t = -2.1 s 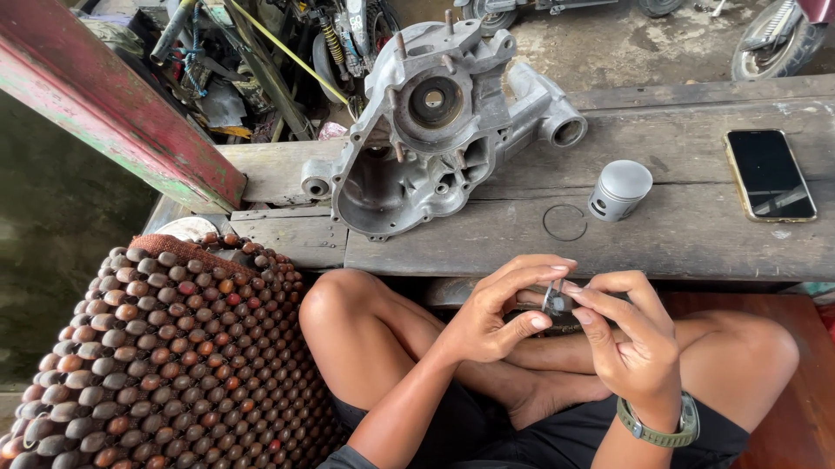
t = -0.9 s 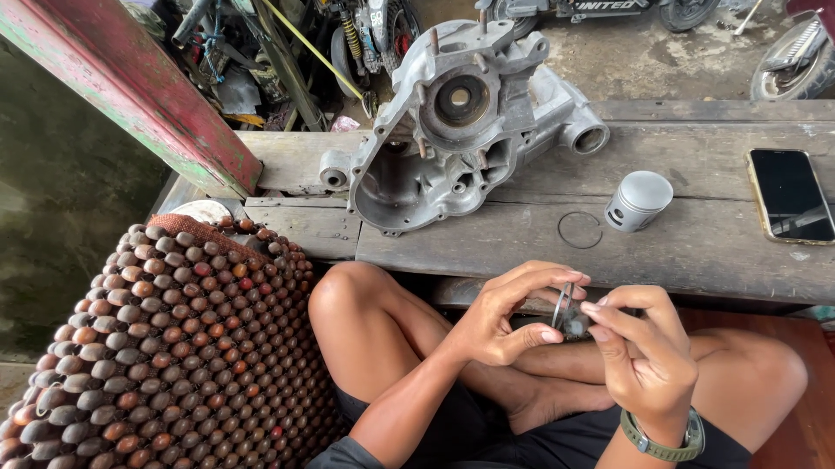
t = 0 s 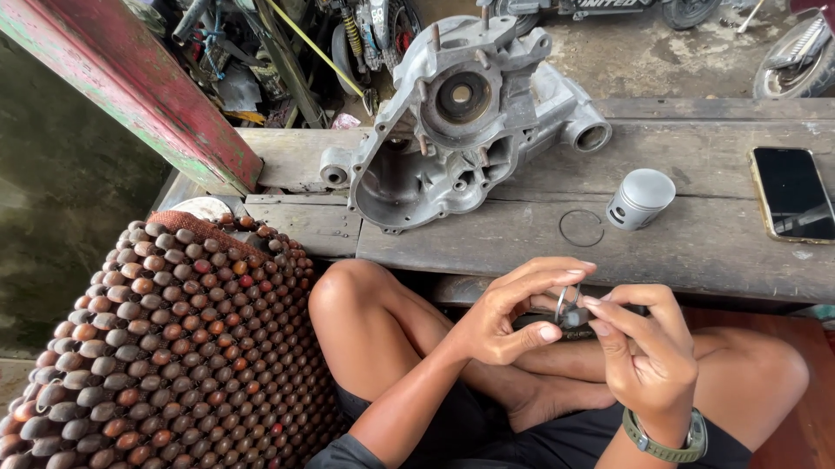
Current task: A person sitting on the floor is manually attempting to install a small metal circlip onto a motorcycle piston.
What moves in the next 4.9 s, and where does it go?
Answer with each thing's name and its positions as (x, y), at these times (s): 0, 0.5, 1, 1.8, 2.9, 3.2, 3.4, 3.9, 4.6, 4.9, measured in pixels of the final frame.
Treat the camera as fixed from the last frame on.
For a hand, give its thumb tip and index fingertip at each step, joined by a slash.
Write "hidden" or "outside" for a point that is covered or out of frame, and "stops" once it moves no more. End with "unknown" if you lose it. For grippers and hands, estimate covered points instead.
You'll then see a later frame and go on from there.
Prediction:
dark grey sandpaper strip: (577, 317) (575, 307) (570, 324) (576, 323) (569, 328) (566, 332) (570, 328) (568, 321) (576, 329) (571, 324)
left hand: (559, 334)/(579, 275) (563, 336)/(575, 273) (561, 335)/(577, 272) (562, 341)/(574, 283) (561, 346)/(576, 290) (560, 343)/(577, 288) (560, 347)/(575, 288) (560, 347)/(573, 288) (559, 350)/(572, 288) (564, 353)/(580, 290)

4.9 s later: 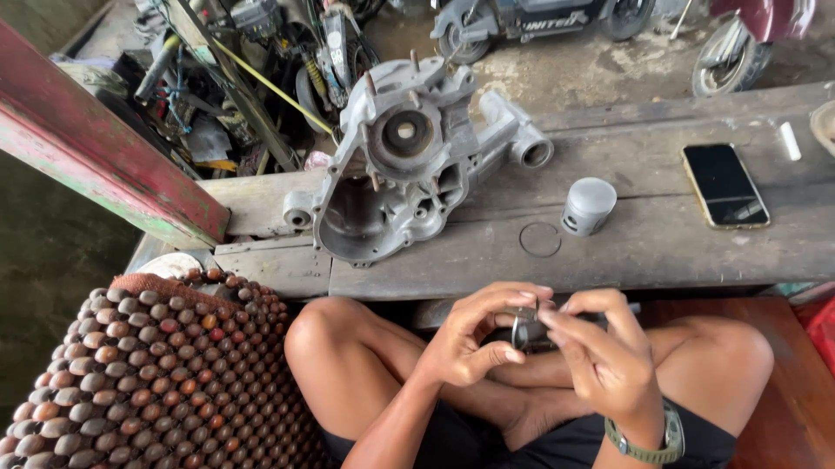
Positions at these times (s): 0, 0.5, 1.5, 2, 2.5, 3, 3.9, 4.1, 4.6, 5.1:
thin metal piston ring: (526, 324) (526, 324) (524, 335) (529, 328) (529, 328) (527, 326) (470, 261) (472, 263) (506, 295) (518, 298)
dark grey sandpaper strip: (531, 332) (529, 340) (526, 339) (527, 345) (548, 340) (528, 337) (469, 267) (469, 267) (512, 289) (518, 312)
left hand: (523, 362)/(531, 299) (523, 362)/(532, 296) (524, 370)/(533, 302) (528, 359)/(539, 295) (529, 365)/(536, 295) (525, 359)/(537, 294) (462, 281)/(456, 224) (463, 287)/(458, 227) (511, 323)/(507, 264) (518, 330)/(521, 260)
right hand: (557, 328)/(545, 312) (554, 336)/(551, 324) (548, 338)/(546, 322) (550, 345)/(545, 338) (566, 334)/(565, 325) (548, 332)/(545, 321) (496, 244)/(485, 251) (496, 247)/(487, 255) (531, 289)/(525, 280) (539, 307)/(532, 295)

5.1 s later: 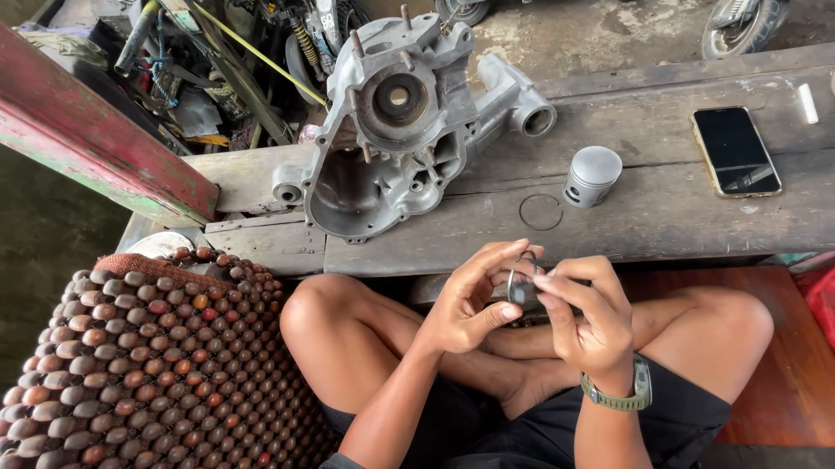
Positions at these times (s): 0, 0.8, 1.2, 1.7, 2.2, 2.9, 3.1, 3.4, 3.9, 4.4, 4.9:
left hand: (523, 313)/(526, 241) (524, 317)/(527, 252) (523, 319)/(527, 251) (524, 323)/(528, 253) (530, 324)/(536, 257) stops

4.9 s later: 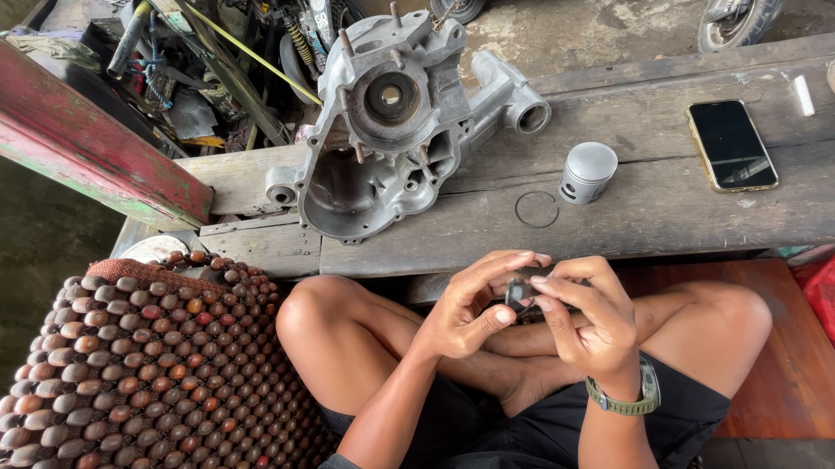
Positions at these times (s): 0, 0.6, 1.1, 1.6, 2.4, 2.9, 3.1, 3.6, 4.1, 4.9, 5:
right hand: (539, 291)/(534, 278) (543, 291)/(546, 273) (540, 300)/(540, 282) (532, 309)/(535, 291) (528, 313)/(529, 293) (545, 297)/(548, 279) (538, 306)/(536, 287) (553, 301)/(555, 282) (545, 301)/(543, 285) (543, 307)/(546, 291) (541, 307)/(541, 292)

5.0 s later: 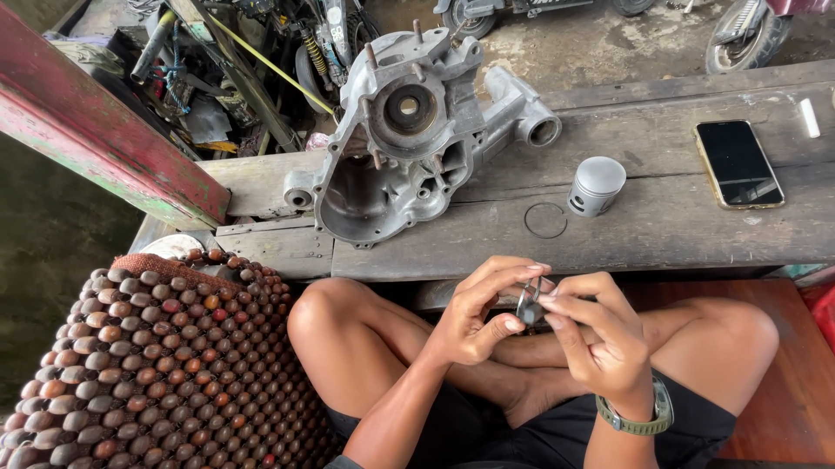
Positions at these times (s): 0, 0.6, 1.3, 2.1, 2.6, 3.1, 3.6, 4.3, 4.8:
thin metal piston ring: (528, 296) (528, 293) (526, 295) (524, 292) (523, 293) (524, 298) (514, 286) (526, 291) (525, 289)
dark grey sandpaper strip: (532, 313) (529, 318) (528, 304) (535, 312) (531, 297) (534, 319) (536, 295) stops
left hand: (525, 325)/(539, 273) (520, 323)/(536, 270) (520, 323)/(535, 271) (518, 325)/(533, 269) (520, 324)/(533, 271) (520, 327)/(532, 277) (515, 319)/(518, 256) (526, 323)/(531, 263) (524, 321)/(529, 261)

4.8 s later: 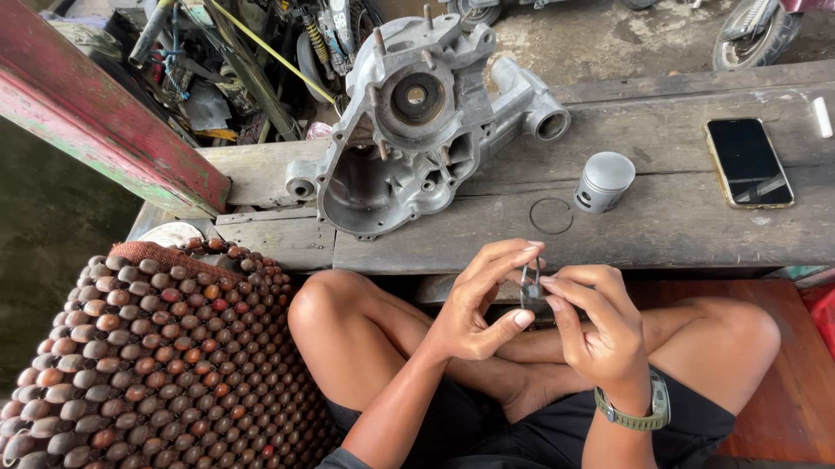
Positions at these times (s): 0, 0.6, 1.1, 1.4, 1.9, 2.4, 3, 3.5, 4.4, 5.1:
dark grey sandpaper strip: (535, 293) (536, 296) (538, 308) (539, 312) (543, 297) (537, 309) (536, 301) (537, 306) (535, 302) (530, 289)
left hand: (529, 316)/(535, 255) (535, 318)/(536, 248) (531, 315)/(536, 252) (536, 324)/(540, 265) (540, 331)/(530, 252) (543, 332)/(535, 261) (537, 325)/(536, 258) (531, 319)/(532, 255) (525, 309)/(527, 257) (520, 315)/(519, 265)
right hand: (549, 299)/(547, 284) (553, 298)/(549, 282) (552, 304)/(551, 294) (551, 308)/(552, 301) (559, 299)/(557, 285) (551, 306)/(549, 294) (546, 294)/(544, 280) (552, 312)/(549, 294) (553, 318)/(549, 296) (554, 306)/(546, 285)

